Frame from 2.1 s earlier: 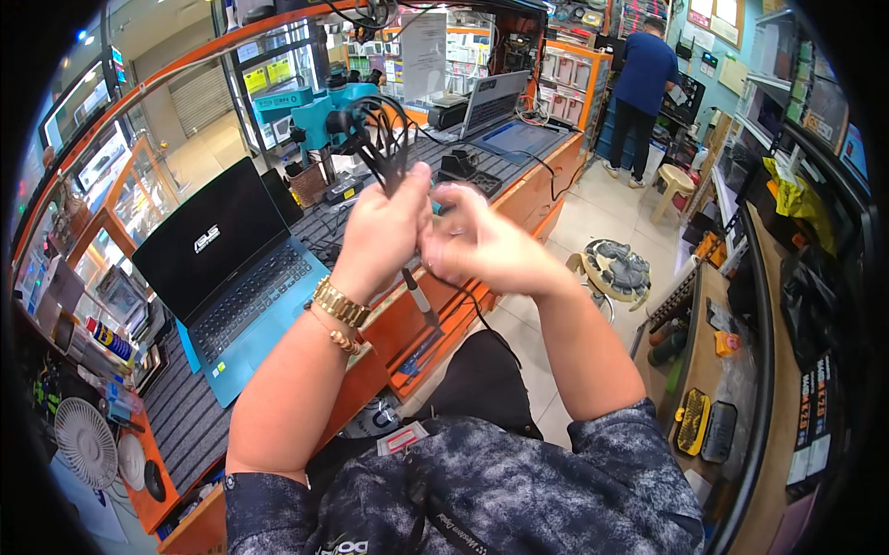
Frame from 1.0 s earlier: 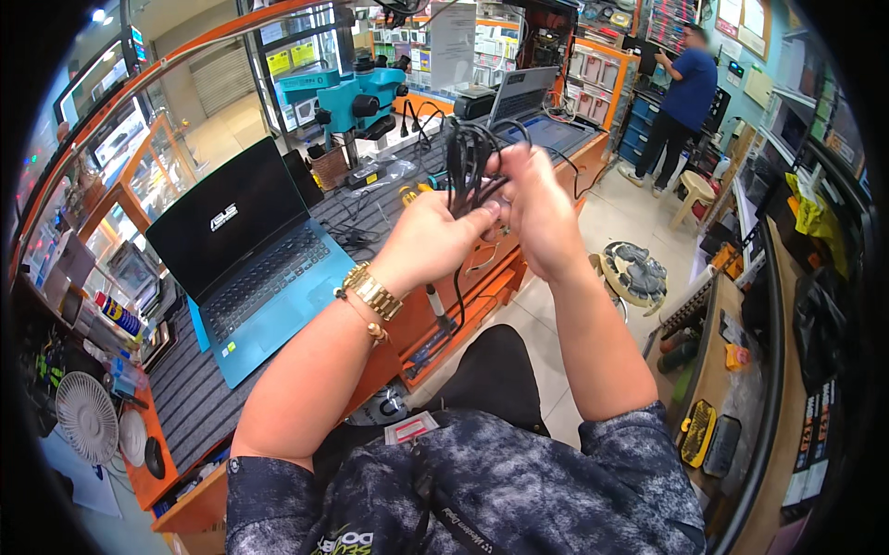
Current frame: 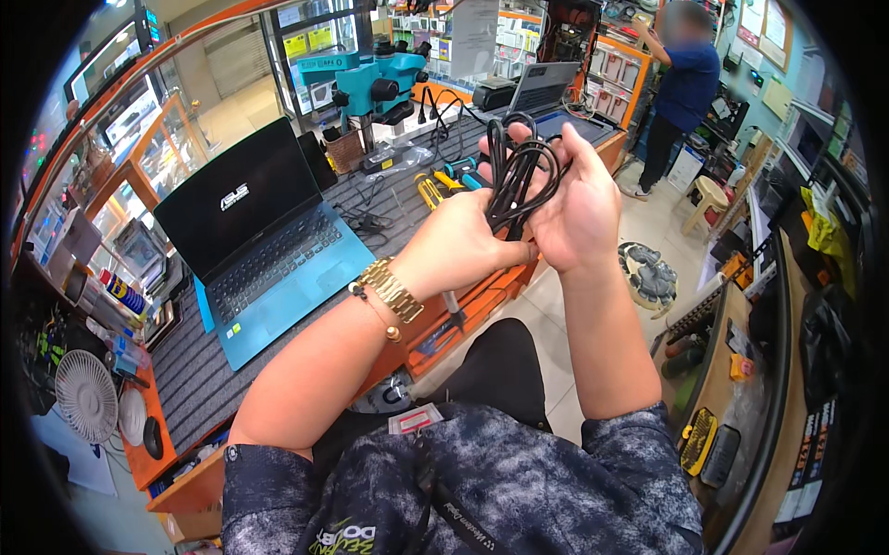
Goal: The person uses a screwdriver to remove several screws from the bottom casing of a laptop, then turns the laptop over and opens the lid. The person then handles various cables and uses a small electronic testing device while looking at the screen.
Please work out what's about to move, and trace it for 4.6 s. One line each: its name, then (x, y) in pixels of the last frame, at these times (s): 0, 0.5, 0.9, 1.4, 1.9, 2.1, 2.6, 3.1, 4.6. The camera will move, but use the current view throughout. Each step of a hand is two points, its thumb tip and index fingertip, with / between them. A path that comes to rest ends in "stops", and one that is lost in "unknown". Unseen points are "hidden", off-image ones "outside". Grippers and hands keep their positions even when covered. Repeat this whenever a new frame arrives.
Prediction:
soldering iron with coiled black cord: (506, 215) (549, 210) (481, 155) (262, 108) (278, 101) (292, 108) (441, 157) (452, 140) (553, 252)
small twist tie: hidden hidden hidden hidden (449, 141) (432, 121) (440, 136) (462, 172) hidden
left hand: (530, 247)/(518, 228) (553, 241)/(547, 222) (501, 174)/(497, 192) (268, 70)/(278, 101) (286, 84)/(295, 102) (317, 103)/(323, 120) (459, 179)/(463, 165) (453, 180)/(461, 154) (519, 214)/(508, 219)
right hand: (566, 127)/(532, 135) (518, 167)/(510, 136) (520, 74)/(448, 69) (454, 149)/(451, 148) (451, 148)/(451, 147) (438, 124)/(440, 126) (456, 111)/(448, 105) (475, 180)/(475, 166) (542, 205)/(544, 210)

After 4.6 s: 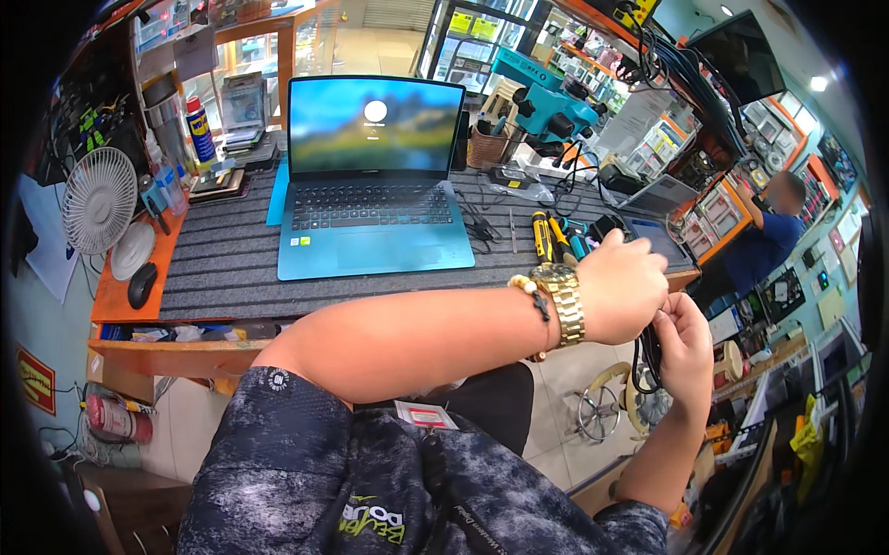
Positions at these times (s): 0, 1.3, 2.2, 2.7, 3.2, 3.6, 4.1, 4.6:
soldering iron with coiled black cord: (649, 350) (641, 333) (637, 338) (651, 337) (664, 353) (664, 352) (655, 342) (685, 280)
left hand: (645, 308)/(634, 306) (668, 277)/(661, 280) (651, 298)/(650, 298) (669, 285)/(664, 285) (649, 308)/(650, 303) (640, 329)/(636, 320) (642, 347)/(634, 314) (675, 290)/(671, 263)
right hand: (659, 310)/(659, 315) (665, 275)/(667, 275) (657, 304)/(654, 296) (674, 284)/(671, 277) (660, 302)/(648, 288) (672, 291)/(668, 299) (669, 313)/(659, 302) (662, 311)/(639, 283)

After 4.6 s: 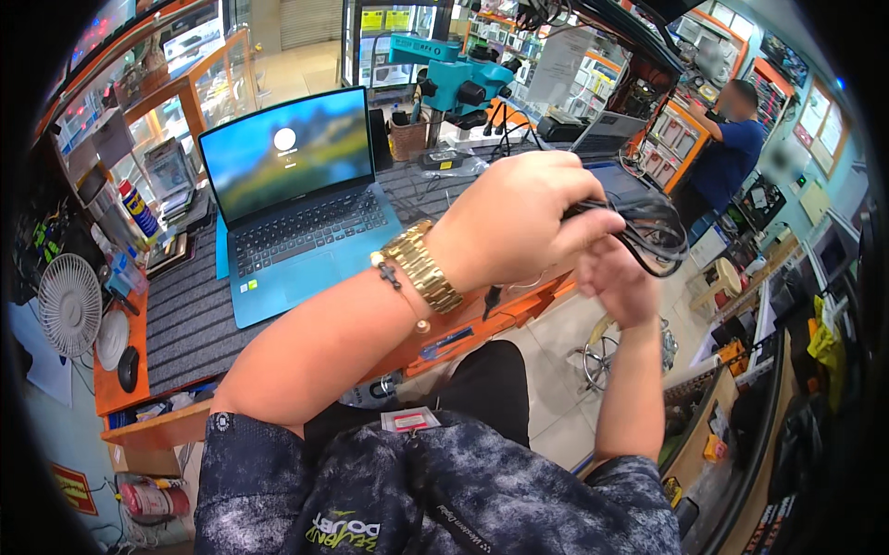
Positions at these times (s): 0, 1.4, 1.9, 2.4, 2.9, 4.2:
soldering iron with coiled black cord: (618, 219) (644, 202) (612, 181) (601, 194) (593, 199) (581, 197)
left hand: (609, 233)/(597, 205) (383, 315)/(391, 294) (256, 359)/(255, 349) stops
right hand: (612, 256)/(579, 233) (644, 190)/(649, 189) (598, 174)/(604, 178) (592, 187)/(589, 199) (581, 201)/(579, 212) (526, 209)/(535, 202)

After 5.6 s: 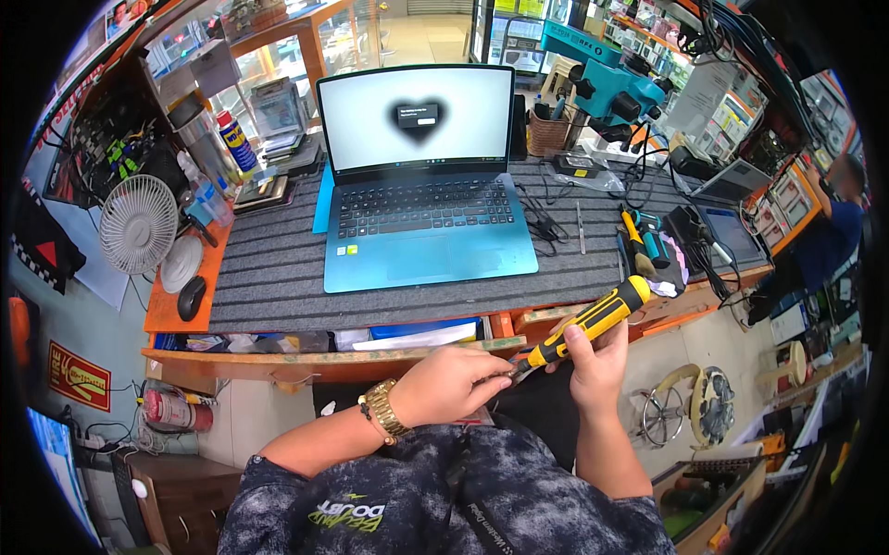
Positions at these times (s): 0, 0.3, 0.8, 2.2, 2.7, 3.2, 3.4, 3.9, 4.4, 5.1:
yellow and black screwdriver: (586, 323) (579, 329) (611, 263) (603, 268) (603, 265) (604, 265) (604, 265) (603, 264) (603, 264) (605, 251)
left hand: (509, 384)/(511, 373) (497, 401)/(488, 396) (430, 291)/(410, 257) (431, 302)/(403, 252) (431, 301)/(415, 264) (430, 303)/(417, 271) (429, 303)/(415, 264) (428, 303)/(412, 259) unknown
right hand: (574, 324)/(592, 310) (559, 334)/(583, 308) (613, 250)/(613, 257) (599, 257)/(605, 254) (598, 257)/(605, 254) (598, 257)/(604, 254) (598, 257)/(604, 253) (598, 257)/(605, 253) (598, 257)/(604, 254) (603, 234)/(602, 243)

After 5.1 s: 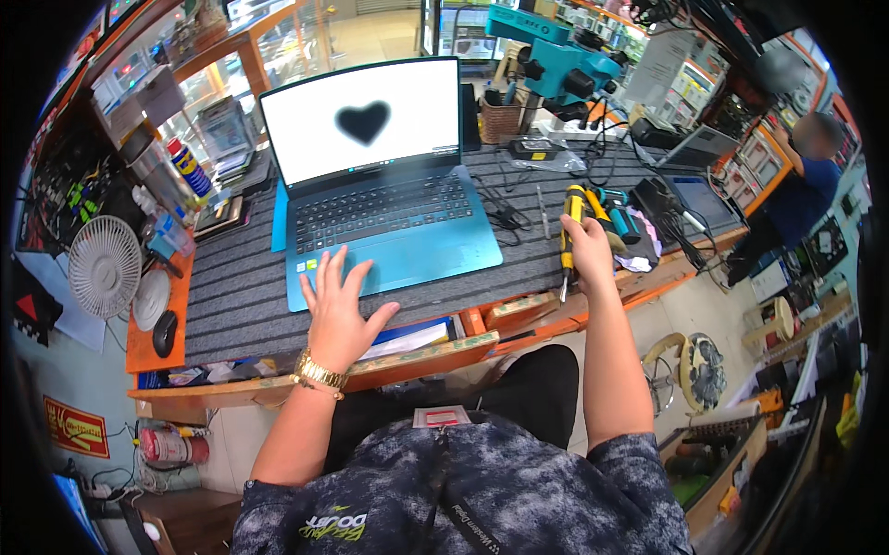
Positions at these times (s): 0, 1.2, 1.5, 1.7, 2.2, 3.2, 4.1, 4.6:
yellow and black screwdriver: (571, 233) (497, 272) (502, 253) (571, 216) (561, 217) stops
blue and black pry tools: hidden (595, 251) (595, 251) (595, 251) (595, 251) (595, 251) (594, 229) (605, 236)
orange wooden drawer: (294, 382) (294, 382) (294, 382) (294, 382) (294, 382) (294, 382) (338, 398) (329, 423)
left hand: (392, 309)/(370, 267) (476, 368)/(467, 377) (422, 378)/(412, 388) (296, 300)/(292, 301) (101, 188)/(99, 187) (135, 207)/(135, 203) (368, 408)/(341, 400) (365, 448)/(348, 438)
right hand: (567, 216)/(567, 226) (482, 260)/(494, 258) (495, 248)/(514, 240) (560, 219)/(578, 214) (585, 245)/(600, 220) (616, 244)/(623, 231) (607, 240)/(611, 232) (618, 251)/(612, 264)

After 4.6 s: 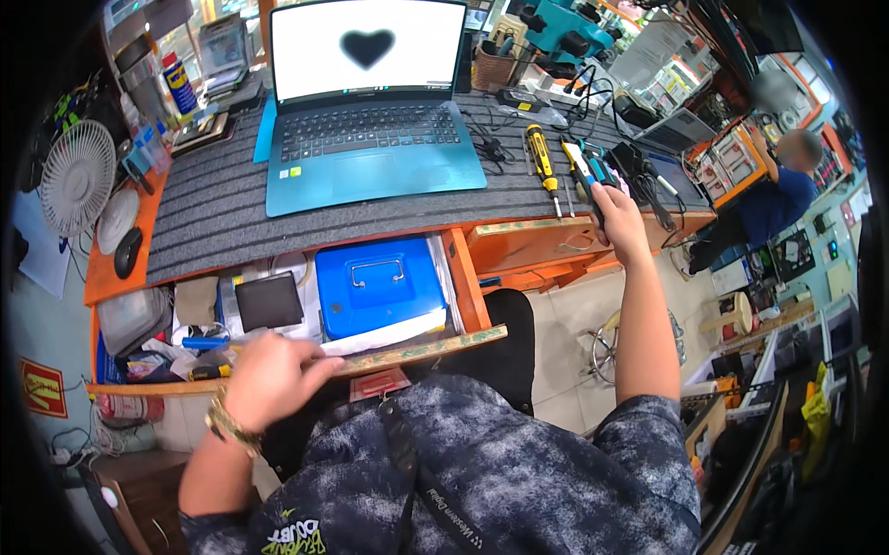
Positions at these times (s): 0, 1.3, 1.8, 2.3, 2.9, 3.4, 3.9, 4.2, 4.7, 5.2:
yellow and black screwdriver: (542, 162) (542, 162) (542, 162) (542, 162) (542, 162) (542, 162) (542, 162) (542, 162) (542, 162) (532, 144)
yellow-handled brush: (572, 150) (572, 150) (572, 150) (572, 150) (572, 150) (572, 150) (576, 156) (496, 197) (397, 292) hidden
blue and black pry tools: (585, 176) (408, 282) (408, 282) (408, 282) (408, 282) (408, 282) (408, 282) (408, 282) hidden hidden
thin metal blade tool: (526, 155) (526, 155) (526, 155) (526, 142) (390, 299) hidden hidden hidden hidden hidden
left hand: (335, 368)/(316, 358) (319, 284)/(304, 264) (317, 287)/(301, 267) (317, 288)/(300, 268) (319, 291)/(300, 268) (314, 294)/(296, 269) (316, 292)/(295, 270) (316, 294)/(294, 270) (319, 294)/(295, 270) (302, 268)/(282, 254)
right hand: (597, 190)/(590, 203) (547, 176)/(554, 165) (569, 183)/(578, 180) (525, 150)/(525, 153) (433, 321)/(417, 308) (493, 253)/(490, 252) (581, 171)/(589, 175) (532, 219)/(524, 209) (544, 186)/(536, 170) (528, 157)/(531, 135)

